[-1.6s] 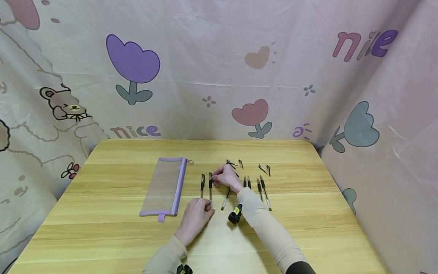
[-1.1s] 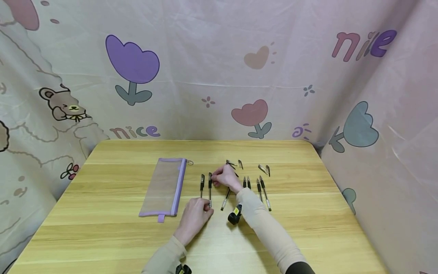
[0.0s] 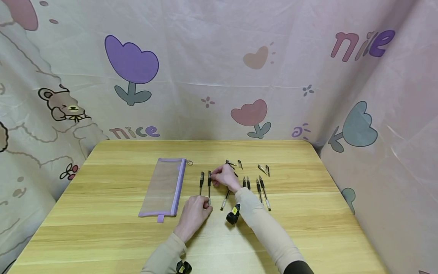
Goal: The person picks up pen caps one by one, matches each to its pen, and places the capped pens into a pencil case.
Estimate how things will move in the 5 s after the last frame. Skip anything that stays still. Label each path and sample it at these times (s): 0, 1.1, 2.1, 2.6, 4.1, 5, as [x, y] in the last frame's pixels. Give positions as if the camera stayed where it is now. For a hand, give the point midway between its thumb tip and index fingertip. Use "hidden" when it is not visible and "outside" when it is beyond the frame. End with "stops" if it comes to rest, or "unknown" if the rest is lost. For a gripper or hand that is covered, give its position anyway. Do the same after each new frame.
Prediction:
clear pen cap with black clip: [235, 174] [235, 174] [235, 174] [235, 174] [232, 171] [235, 162]
left hand: [205, 211] [214, 205] [221, 201] [219, 199] [214, 200] [216, 196]
right hand: [205, 178] [242, 167] [254, 170] [241, 170] [227, 175] [229, 166]

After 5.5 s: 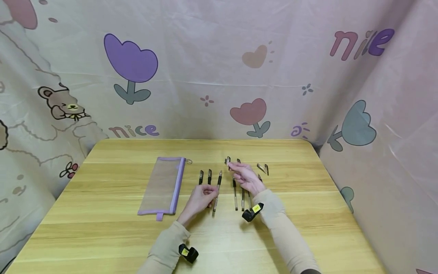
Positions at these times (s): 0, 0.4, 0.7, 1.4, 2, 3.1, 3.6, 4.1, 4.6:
clear pen cap with black clip: [229, 162] [226, 162] [223, 163] [221, 165] [220, 169] [220, 172] [218, 173] stops
left hand: [214, 195] [215, 194] [214, 194] [214, 192] [215, 193] [216, 194] [215, 194] [214, 199] [213, 204]
right hand: [224, 165] [222, 166] [220, 167] [218, 170] [216, 174] [213, 175] stops

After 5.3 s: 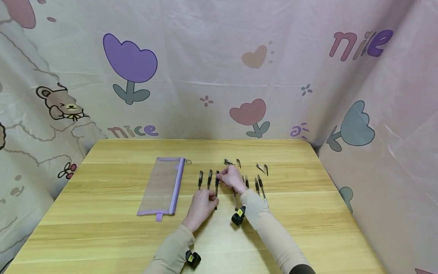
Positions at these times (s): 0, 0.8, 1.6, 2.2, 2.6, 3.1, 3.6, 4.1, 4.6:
black gel pen: [235, 196] [235, 196] [236, 192] [233, 195] [229, 196] [224, 195] [221, 195] stops
left hand: [213, 203] [218, 200] [233, 196] [229, 203] [226, 205] [221, 201] [217, 200] stops
right hand: [212, 178] [231, 166] [256, 166] [258, 170] [252, 169] [234, 166] [225, 165] stops

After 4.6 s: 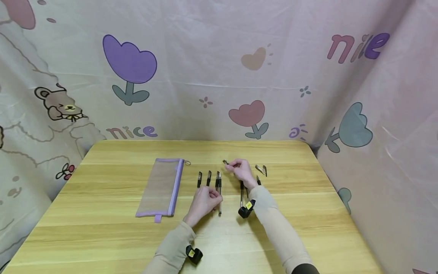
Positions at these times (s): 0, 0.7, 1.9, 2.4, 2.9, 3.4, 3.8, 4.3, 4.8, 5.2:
clear pen cap with black clip: [229, 167] [228, 164] [226, 171] [226, 173] [224, 172] [225, 171] [225, 170] [227, 172] [227, 175] [224, 176]
left hand: [216, 201] [218, 201] [220, 197] [221, 199] [221, 198] [221, 194] [221, 194] [225, 194] [221, 203] [221, 202]
right hand: [222, 168] [223, 166] [220, 174] [220, 178] [220, 177] [220, 175] [220, 175] [221, 176] stops

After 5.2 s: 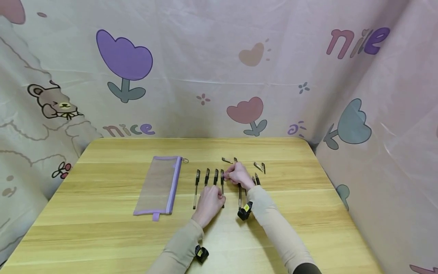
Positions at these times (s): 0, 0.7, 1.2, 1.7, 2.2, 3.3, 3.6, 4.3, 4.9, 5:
black gel pen: [240, 193] [240, 193] [240, 193] [240, 192] [237, 194] [222, 193] stops
left hand: [219, 200] [221, 194] [235, 195] [238, 201] [235, 207] [217, 204] stops
right hand: [219, 177] [235, 170] [247, 167] [252, 166] [262, 165] [222, 160] [222, 162] [226, 163] [222, 162] [221, 163]

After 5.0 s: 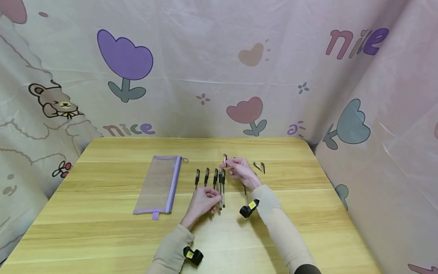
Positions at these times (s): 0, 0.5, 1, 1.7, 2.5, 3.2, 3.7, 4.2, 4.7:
black gel pen: [220, 190] [221, 190] [221, 190] [221, 186] [224, 184] [224, 184] [225, 184] [228, 184] [231, 185]
clear pen cap with black clip: [225, 159] [223, 162] [223, 162] [222, 165] [223, 164] [225, 165] [225, 165] [228, 168] [232, 169]
left hand: [216, 200] [216, 200] [217, 200] [216, 196] [221, 193] [222, 194] [222, 193] [224, 196] [227, 200]
right hand: [220, 163] [220, 165] [219, 165] [218, 170] [218, 168] [219, 169] [220, 168] [222, 172] [227, 175]

